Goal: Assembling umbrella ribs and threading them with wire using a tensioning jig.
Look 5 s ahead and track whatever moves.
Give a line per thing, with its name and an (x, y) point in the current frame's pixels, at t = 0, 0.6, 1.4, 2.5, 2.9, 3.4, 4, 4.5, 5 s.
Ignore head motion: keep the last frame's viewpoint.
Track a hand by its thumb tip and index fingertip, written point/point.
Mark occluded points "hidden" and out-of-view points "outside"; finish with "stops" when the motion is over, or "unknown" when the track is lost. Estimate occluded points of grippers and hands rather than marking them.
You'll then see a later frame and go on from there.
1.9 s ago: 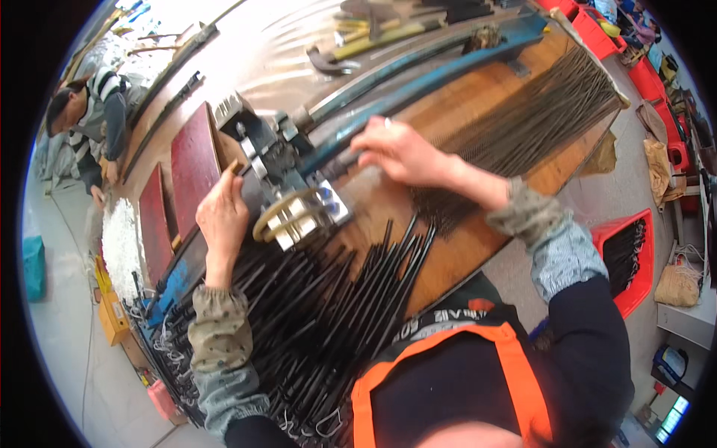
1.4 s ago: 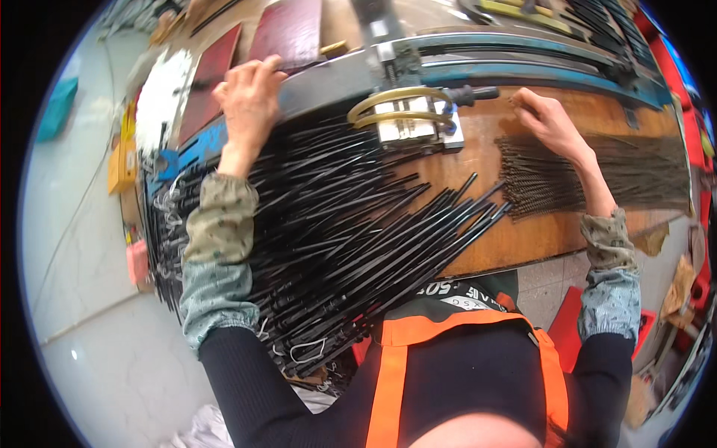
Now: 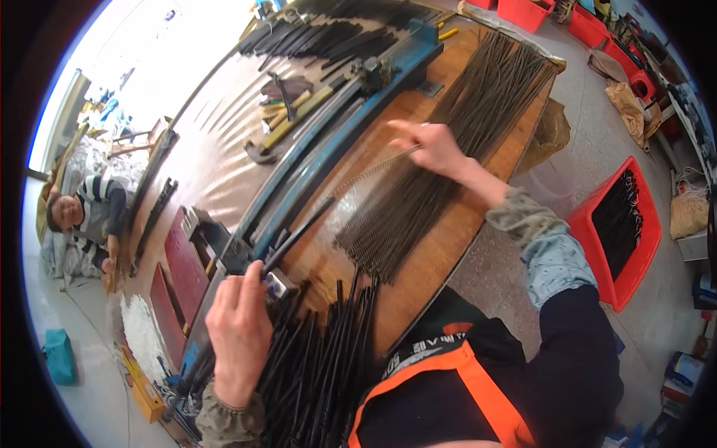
black umbrella shaft: (249, 286) (274, 241) (235, 267) (174, 371) (182, 366) (211, 295) (209, 307) stops
long thin coil spring: (412, 150) (443, 139) (348, 172) (141, 222) (144, 257) (259, 200) (259, 203) (248, 224) hidden
left hand: (262, 288)/(259, 265) (320, 216)/(318, 198) (264, 250)/(262, 230) (163, 372)/(155, 366) (172, 368)/(165, 364) (216, 277)/(210, 278) (223, 276)/(218, 274) (217, 275)/(216, 278) (215, 276)/(212, 277)
right hand: (385, 160)/(375, 130) (435, 117)/(437, 107) (339, 191)/(320, 152) (203, 270)/(203, 265) (213, 258)/(212, 254) (325, 114)/(327, 111) (324, 114)/(325, 109) (307, 191)/(291, 185) (296, 240)/(286, 233)

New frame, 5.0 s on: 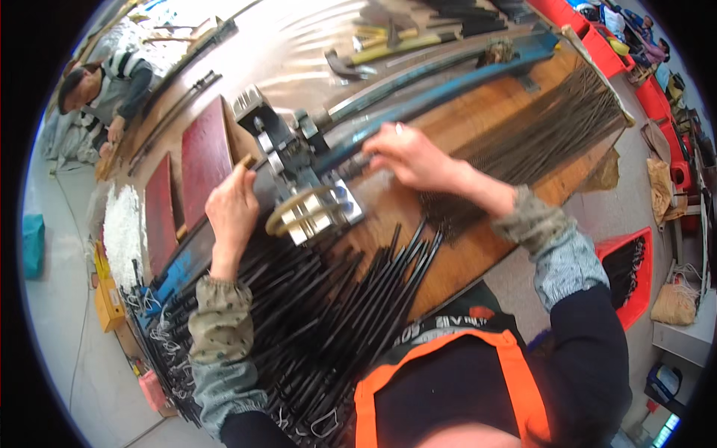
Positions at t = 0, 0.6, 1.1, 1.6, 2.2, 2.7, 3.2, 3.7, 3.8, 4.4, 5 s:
black umbrella shaft: (211, 213) (183, 114) (183, 114) (183, 114) (183, 114) (183, 114) (183, 114) (183, 114) (183, 114) hidden hidden
black umbrella shaft: hidden hidden (247, 307) (329, 271) (380, 148) (407, 132) (394, 131) (383, 138) (379, 142) (381, 177) (417, 186)
long thin coil spring: hidden hidden (502, 145) (531, 165) (551, 113) (555, 134) (565, 104) (538, 103) (547, 97) (537, 132) (544, 150)
left hand: (251, 172)/(246, 173) (268, 243)/(260, 242) (280, 281)/(282, 267) (354, 260)/(358, 242) (398, 159)/(412, 130) (440, 138)/(455, 116) (422, 137)/(433, 121) (417, 147)/(421, 128) (414, 148)/(418, 129) (423, 185)/(431, 169) (452, 204)/(469, 182)
right hand: (374, 163)/(367, 151) (404, 175)/(408, 167) (406, 179)/(416, 175) (434, 208)/(431, 199) (513, 121)/(522, 86) (516, 127)/(527, 93) (558, 83)/(561, 85) (522, 92)/(524, 90) (543, 81)/(544, 84) (516, 117)/(516, 100) (563, 80)/(551, 84)

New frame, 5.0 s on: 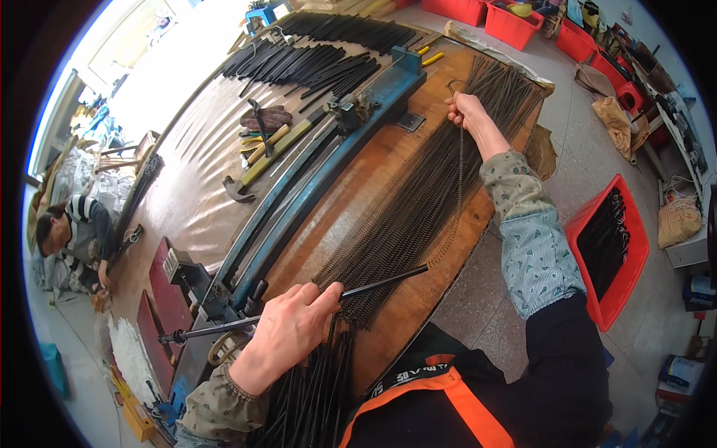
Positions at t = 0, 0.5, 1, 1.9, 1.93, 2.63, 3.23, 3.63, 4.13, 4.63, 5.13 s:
black umbrella shaft: (294, 309) (288, 307) (286, 311) (287, 295) (287, 294) (214, 317) (175, 369) (148, 380) (167, 401) (177, 360) (182, 350)
long thin coil spring: (462, 174) (467, 170) (460, 171) (465, 160) (466, 160) (355, 191) (255, 236) (151, 226) (152, 313) (238, 233) (244, 242)
left hand: (332, 310)/(339, 287) (329, 300)/(336, 280) (325, 302)/(333, 280) (337, 295)/(341, 271) (337, 295)/(341, 270) (234, 305)/(230, 280) (181, 354)/(170, 337) (147, 377)/(137, 367) (166, 393)/(157, 385) (195, 322)/(192, 322) (204, 315)/(200, 317)
right hand: (453, 92)/(443, 102) (464, 103)/(469, 104) (459, 91)/(463, 97) (453, 80)/(453, 81) (455, 78)/(456, 78) (353, 196)/(353, 193) (304, 219)/(288, 210) (195, 291)/(194, 284) (201, 310)/(202, 305) (310, 143)/(310, 140) (314, 154)/(302, 151)

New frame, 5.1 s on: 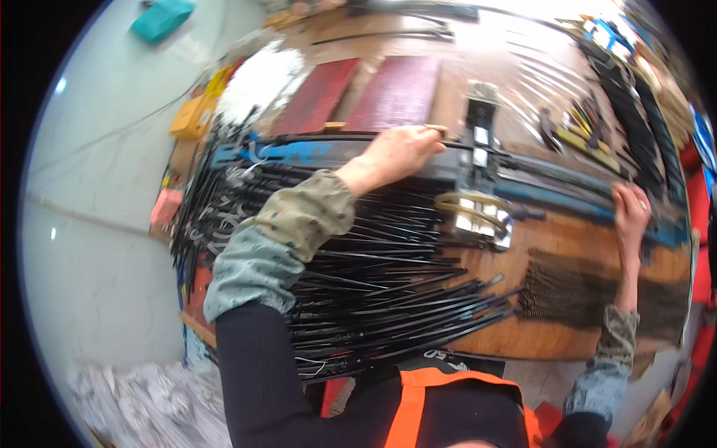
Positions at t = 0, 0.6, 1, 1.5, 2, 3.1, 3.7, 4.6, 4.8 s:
black umbrella shaft: (375, 137) (343, 135) (360, 113) hidden hidden (368, 37) stops
black umbrella shaft: hidden hidden hidden (333, 272) (362, 261) (526, 195) (522, 196) (267, 144) (274, 150)
long thin coil spring: hidden hidden hidden (594, 273) (604, 281) (624, 255) (595, 249) (482, 22) (462, 23)
left hand: (439, 148)/(428, 143) (430, 141)/(422, 140) (421, 127)/(418, 123) (371, 277)/(369, 271) (410, 260)/(410, 255) (536, 211)/(552, 202) (524, 198)/(546, 191) (286, 136)/(283, 122) (286, 146)/(283, 134)
right hand: (614, 192)/(613, 182) (525, 221)/(529, 204) (530, 247)/(538, 234) (544, 248)/(549, 242) (539, 250)/(541, 244) (617, 243)/(635, 227) (589, 231)/(613, 209) (462, 125)/(462, 119) (452, 127)/(451, 121)

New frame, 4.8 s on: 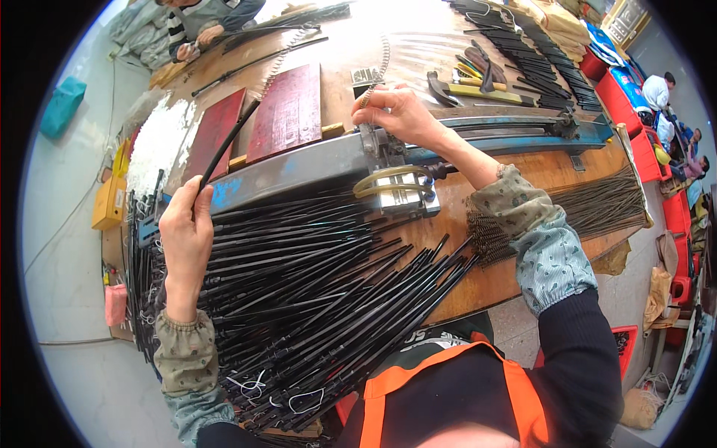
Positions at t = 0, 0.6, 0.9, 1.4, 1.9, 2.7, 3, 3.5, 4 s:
black umbrella shaft: (196, 196) (233, 175) (266, 159) (278, 156) (301, 150) hidden hidden hidden (290, 33)
black umbrella shaft: hidden hidden hidden hidden hidden hidden (272, 246) (273, 244) (339, 255)
long thin coil spring: (342, 17) (425, 106) (445, 123) (422, 124) hidden hidden hidden hidden hidden
long thin coil spring: hidden hidden hidden hidden hidden hidden (555, 199) (555, 203) (570, 217)
left hand: (205, 188)/(200, 177) (269, 167)/(266, 161) (352, 140)/(337, 142) (344, 139)/(331, 144) (337, 137)/(328, 139) (325, 239)/(315, 235) (322, 237)/(313, 230) (336, 234)/(340, 223) (417, 250)/(418, 232)
right hand: (355, 118)/(353, 113) (518, 112)/(518, 110) (531, 118)/(533, 117) (494, 158)/(491, 148) (451, 180)/(452, 167) (472, 197)/(477, 194) (484, 198)/(488, 198) (474, 211)/(473, 212) (461, 239)/(457, 226)

